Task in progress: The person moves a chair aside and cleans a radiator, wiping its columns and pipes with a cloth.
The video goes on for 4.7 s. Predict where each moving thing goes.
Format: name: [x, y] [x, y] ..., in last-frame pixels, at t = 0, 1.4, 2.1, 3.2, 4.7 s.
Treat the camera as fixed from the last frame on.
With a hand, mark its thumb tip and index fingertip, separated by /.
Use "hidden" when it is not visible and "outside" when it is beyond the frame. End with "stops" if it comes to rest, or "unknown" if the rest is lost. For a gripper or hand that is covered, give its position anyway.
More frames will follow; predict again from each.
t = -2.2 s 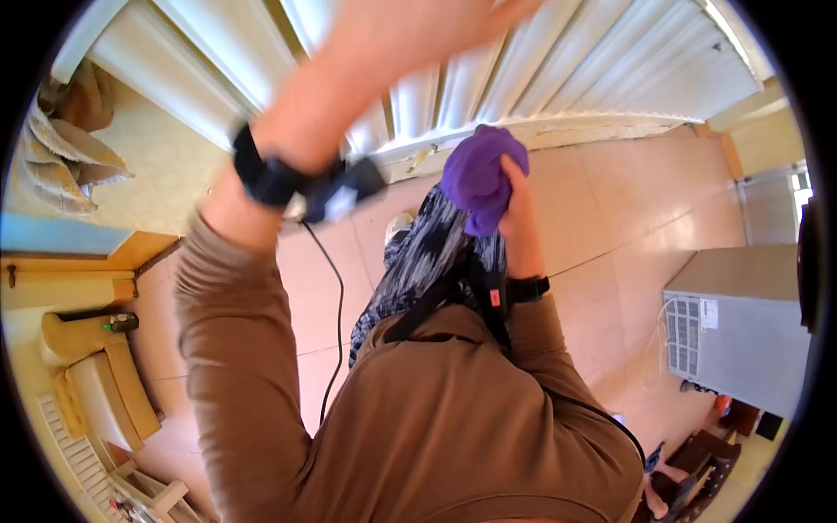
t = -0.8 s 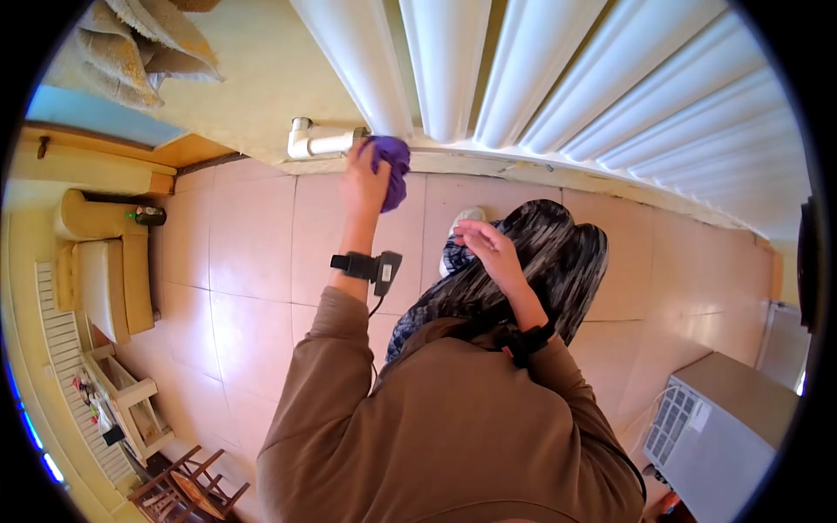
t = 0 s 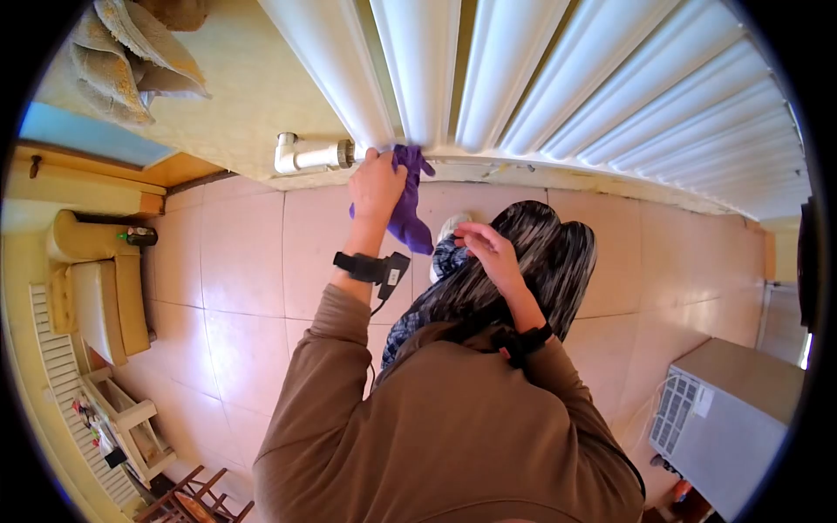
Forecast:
purple cloth: [407, 199] [405, 218] [398, 214] [397, 215] [550, 253]
left hand: [396, 168]/[389, 155] [401, 221]/[398, 194] [392, 225]/[387, 200] [390, 230]/[384, 201] [549, 256]/[556, 232]
right hand: [466, 239]/[459, 228] [400, 170]/[397, 155] [406, 188]/[395, 155] [399, 172]/[397, 152] [619, 198]/[611, 193]

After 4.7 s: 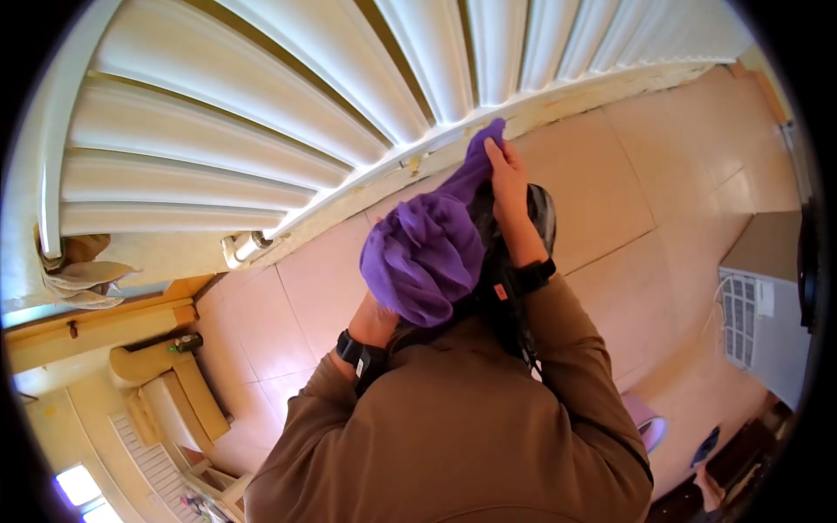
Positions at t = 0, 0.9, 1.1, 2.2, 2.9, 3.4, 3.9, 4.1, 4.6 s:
purple cloth: [426, 248] [416, 203] [520, 158] [536, 147] [542, 146] [587, 128] [559, 150] [537, 163] [496, 192]
left hand: [426, 252]/[425, 224] [370, 184]/[403, 172] [473, 135]/[506, 133] [508, 130]/[526, 126] [516, 135]/[530, 129] [574, 117]/[580, 116] [557, 131]/[565, 131] [532, 145]/[542, 141] [476, 182]/[490, 168]
right hand: [490, 142]/[483, 141] [455, 134]/[451, 130] [564, 102]/[564, 97] [573, 98]/[577, 93] [565, 102]/[571, 85] [625, 89]/[628, 83] [566, 109]/[575, 92] [546, 104]/[548, 95] [516, 114]/[520, 100]

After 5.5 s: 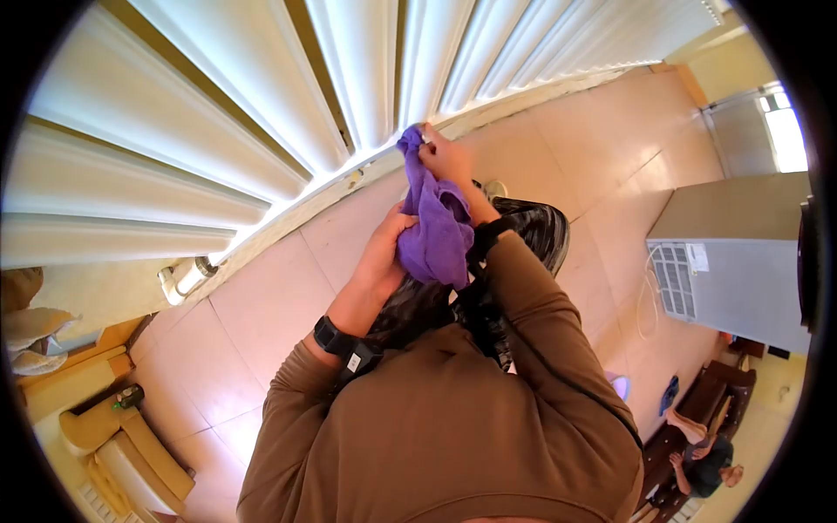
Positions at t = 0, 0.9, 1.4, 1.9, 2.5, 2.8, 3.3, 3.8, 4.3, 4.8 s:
purple cloth: [434, 225] [362, 237] [520, 207] outside outside hidden outside outside [420, 126] outside
left hand: [415, 218]/[428, 195] [330, 250]/[338, 216] [515, 236]/[532, 188] unknown
right hand: [419, 145]/[421, 133] [400, 179]/[401, 169] [522, 219]/[506, 182] unknown

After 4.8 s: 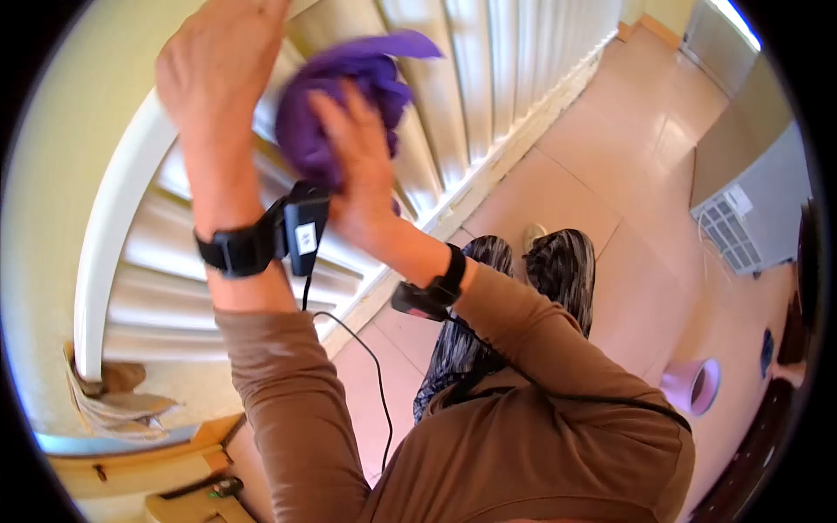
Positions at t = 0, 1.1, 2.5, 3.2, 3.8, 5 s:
purple cloth: [340, 107] [360, 160] [446, 199] [443, 39] [469, 176] [493, 158]
right hand: [309, 177]/[316, 101] [345, 198]/[355, 148] [427, 198]/[452, 178] [394, 72]/[433, 28] [463, 159]/[475, 157] [504, 114]/[503, 127]

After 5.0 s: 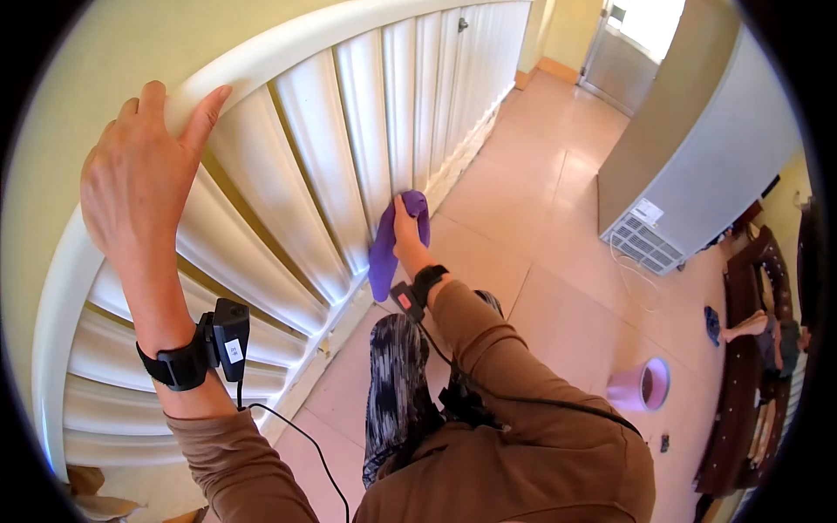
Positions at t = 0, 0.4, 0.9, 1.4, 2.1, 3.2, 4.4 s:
purple cloth: [395, 238] [419, 90] [428, 166] [420, 173] [445, 117] [453, 114] [449, 198]
left hand: [215, 94]/[150, 125] [214, 84]/[147, 119] [211, 80]/[146, 96] [218, 85]/[150, 121] [196, 94]/[137, 91] [143, 128]/[99, 123] [186, 101]/[124, 139]
right hand: [402, 194]/[403, 206] [414, 28]/[436, 35] [412, 155]/[437, 149] [426, 127]/[430, 129] [418, 111]/[443, 94] [448, 53]/[471, 37] [442, 178]/[451, 165]

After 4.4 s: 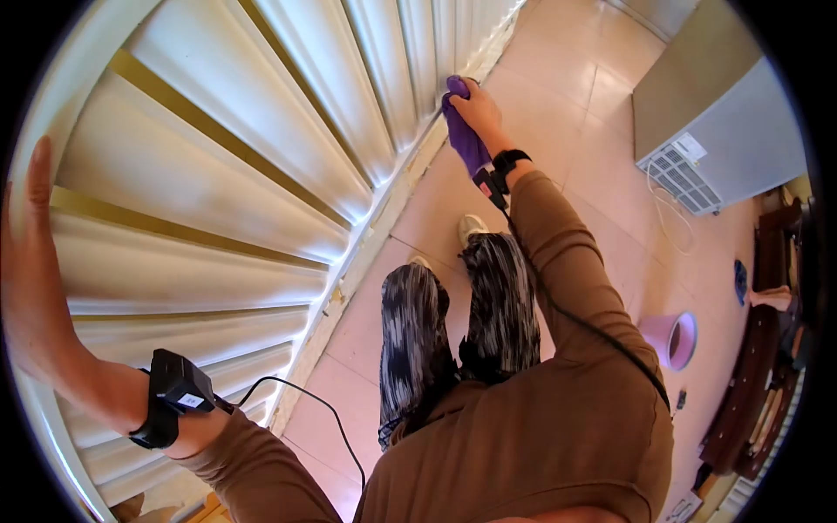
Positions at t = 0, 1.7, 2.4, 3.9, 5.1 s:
purple cloth: [462, 123] [395, 160] [371, 157] [313, 167] [358, 263]
left hand: [47, 166]/[24, 236] [52, 183]/[30, 222] [51, 178]/[34, 232] [54, 177]/[32, 226] [41, 177]/[25, 236]
right hand: [450, 99]/[461, 83] [424, 100]/[400, 102] [354, 127]/[389, 107] [305, 128]/[328, 106] [348, 224]/[350, 220]

